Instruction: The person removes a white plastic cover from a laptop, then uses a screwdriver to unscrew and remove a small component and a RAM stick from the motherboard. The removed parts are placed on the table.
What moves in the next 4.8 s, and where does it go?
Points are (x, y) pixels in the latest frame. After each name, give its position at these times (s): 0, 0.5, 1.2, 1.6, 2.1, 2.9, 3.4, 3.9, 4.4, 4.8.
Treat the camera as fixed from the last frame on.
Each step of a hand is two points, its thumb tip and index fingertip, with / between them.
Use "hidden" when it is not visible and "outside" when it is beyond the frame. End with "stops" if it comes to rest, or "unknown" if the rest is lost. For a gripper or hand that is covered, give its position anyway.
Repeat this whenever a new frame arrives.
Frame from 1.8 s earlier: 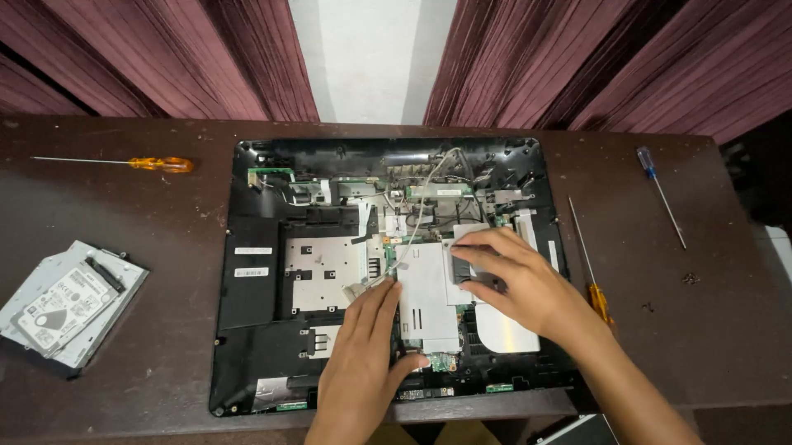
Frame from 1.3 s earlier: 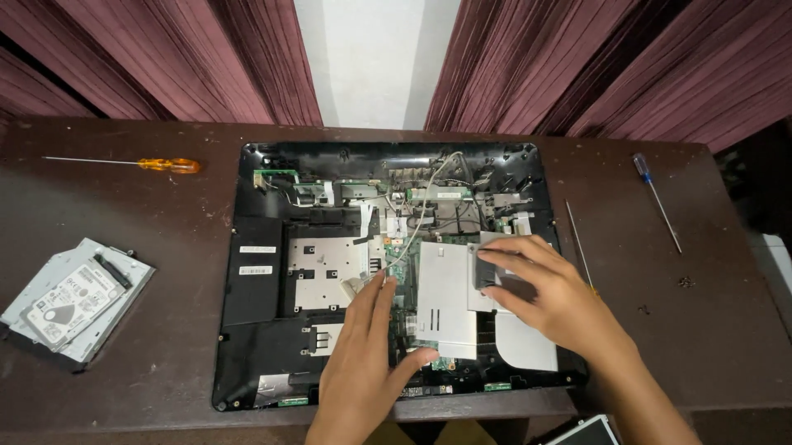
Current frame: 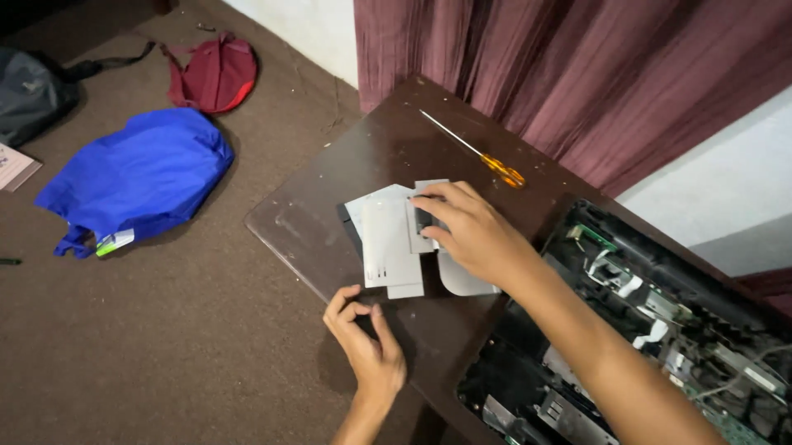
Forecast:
white-grey shield cover with black pad: (415, 241) (405, 241) (386, 238) (386, 238) (386, 238) (386, 238) (386, 238) (386, 238) (400, 246) (407, 237)
silver coin cell battery: hidden hidden outside outside outside outside outside outside (581, 356) (525, 319)
left hand: (369, 309)/(370, 313) (370, 309)/(369, 313) (417, 323)/(377, 321) (555, 411)/(510, 377) (561, 400)/(518, 377) (421, 365)/(415, 334) (450, 373)/(436, 356) (531, 408)/(512, 379) (422, 296)/(397, 252) (404, 261)/(395, 236)
right hand: (427, 233)/(414, 203) (421, 240)/(409, 208) outside outside outside outside outside outside (610, 361)/(598, 355) (542, 320)/(535, 318)

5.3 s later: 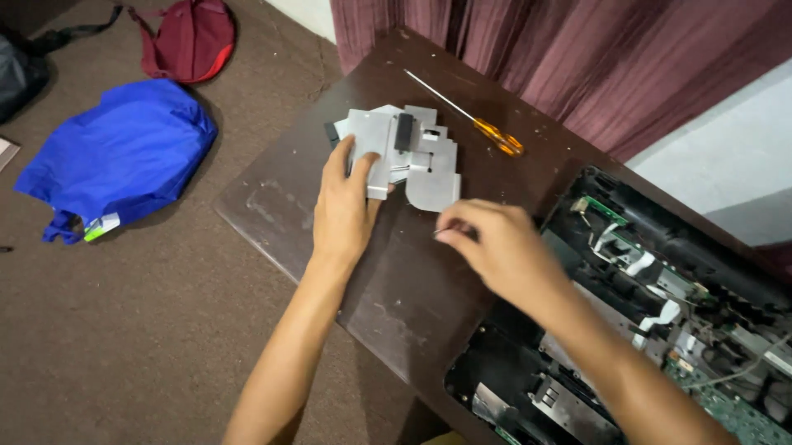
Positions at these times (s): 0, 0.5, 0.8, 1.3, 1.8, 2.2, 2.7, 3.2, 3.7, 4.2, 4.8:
silver coin cell battery: (437, 232) (396, 257) (394, 263) stops
left hand: (388, 186)/(373, 158) (364, 197)/(351, 141) (369, 189)/(343, 149) (424, 311)/(430, 299) outside outside outside outside outside outside outside
right hand: (440, 238)/(441, 234) (396, 253)/(396, 254) (636, 316)/(611, 297) outside outside outside outside outside outside outside outside

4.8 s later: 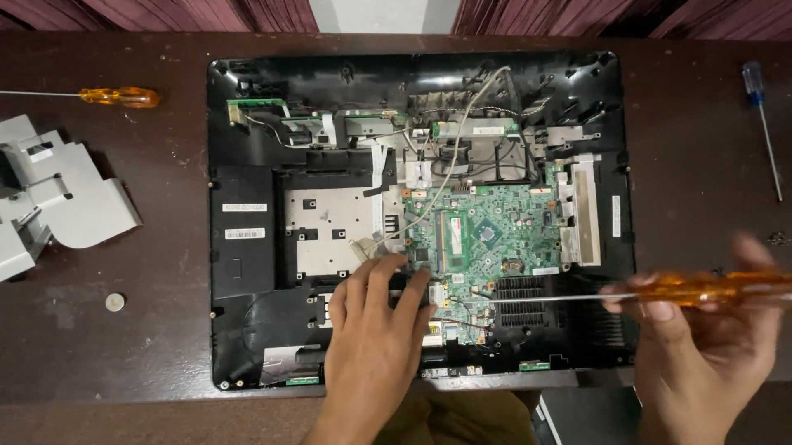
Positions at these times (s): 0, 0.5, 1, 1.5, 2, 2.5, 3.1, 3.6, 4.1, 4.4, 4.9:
orange-handled screwdriver: (643, 294) (599, 267) (698, 285) (705, 304) (707, 303) (692, 294) (670, 281) (611, 386) (306, 392) (337, 355) (352, 358)
left hand: (429, 305)/(423, 274) (430, 304)/(424, 287) (424, 301)/(429, 282) (379, 310)/(430, 275) (401, 291)/(434, 278) (384, 262)/(390, 261) (335, 217)/(324, 176) outside/(515, 393) (294, 391)/(331, 407) (345, 354)/(374, 361) (363, 360)/(394, 344)
right hand: (656, 293)/(737, 240) (563, 276)/(555, 252) (768, 295)/(725, 286) (761, 330)/(745, 322) (760, 329)/(749, 319) (761, 332)/(733, 314) (739, 327)/(718, 304) (655, 348)/(655, 347) (495, 386)/(475, 361) (456, 320)/(457, 297) (455, 306)/(457, 299)

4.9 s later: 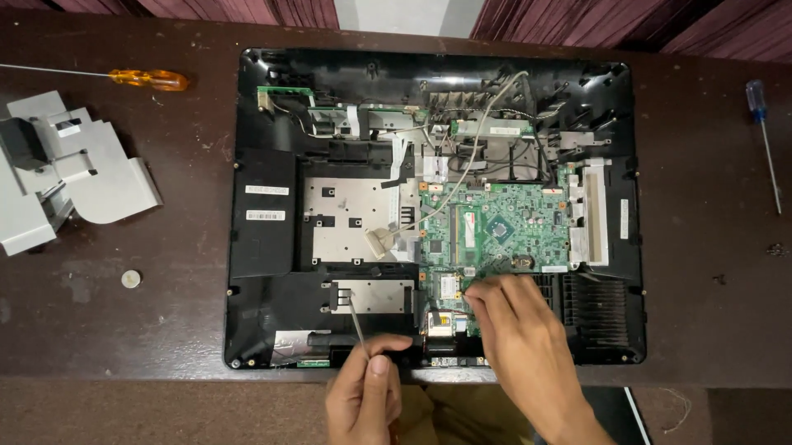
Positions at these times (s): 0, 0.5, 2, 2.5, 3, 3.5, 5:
orange-handled screwdriver: (366, 352) (368, 352) (542, 392) (650, 350) (645, 344) (643, 338) (605, 248)
thin black antenna wire: hidden hidden hidden (431, 235) (430, 228) (429, 215) (395, 225)
left hand: (380, 353)/(408, 340) (385, 356)/(413, 351) (489, 379)/(498, 358) (411, 280)/(432, 275) (412, 263)/(425, 270) (394, 244)/(425, 245) (462, 332)/(451, 302)
right hand: (471, 304)/(473, 298) (488, 320)/(481, 312) (554, 423)/(554, 382) (639, 392)/(642, 361) (632, 382)/(640, 357) (630, 380)/(643, 350) (620, 247)/(663, 211)

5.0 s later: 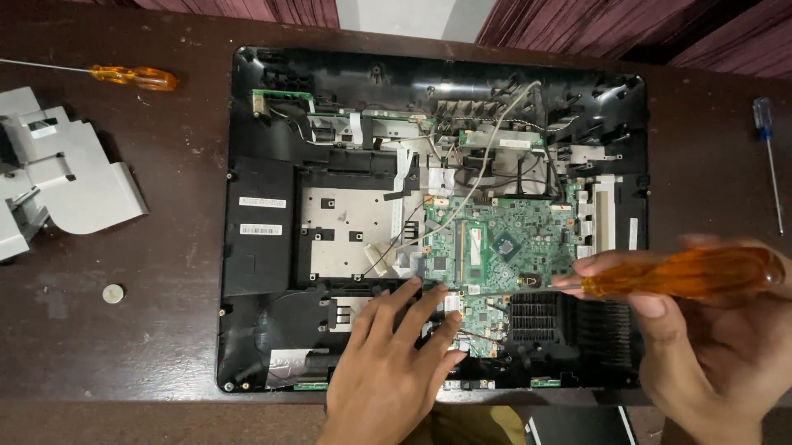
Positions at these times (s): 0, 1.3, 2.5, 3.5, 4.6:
orange-handled screwdriver: (625, 282) (621, 286) (580, 365) (590, 343) hidden
left hand: (465, 354)/(454, 322) (465, 354)/(454, 319) (469, 354)/(457, 319) (484, 374)/(479, 338) unknown
right hand: (642, 283)/(689, 246) (635, 288)/(678, 248) (590, 407)/(564, 341) (593, 358)/(559, 329) (575, 369)/(589, 322)

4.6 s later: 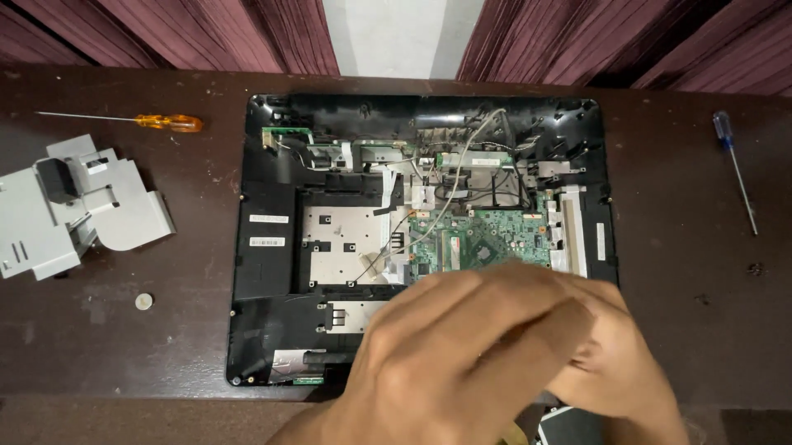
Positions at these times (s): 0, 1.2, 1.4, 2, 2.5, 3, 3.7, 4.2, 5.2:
orange-handled screwdriver: hidden hidden hidden hidden (495, 310) (488, 340) (498, 348) (502, 336) (492, 334)
left hand: (590, 399)/(589, 312) (544, 396)/(561, 316) (529, 425)/(549, 323) (495, 345)/(561, 325) (526, 351)/(523, 292) (542, 353)/(503, 322) (568, 373)/(517, 331) (519, 363)/(529, 328) (554, 371)/(552, 310)
right hand: (526, 354)/(532, 309) (507, 339)/(546, 277) (500, 336)/(527, 291) (494, 317)/(525, 272) (481, 316)/(535, 272) (477, 332)/(526, 278) (474, 337)/(519, 286) (497, 333)/(502, 264) (494, 317)/(527, 268)

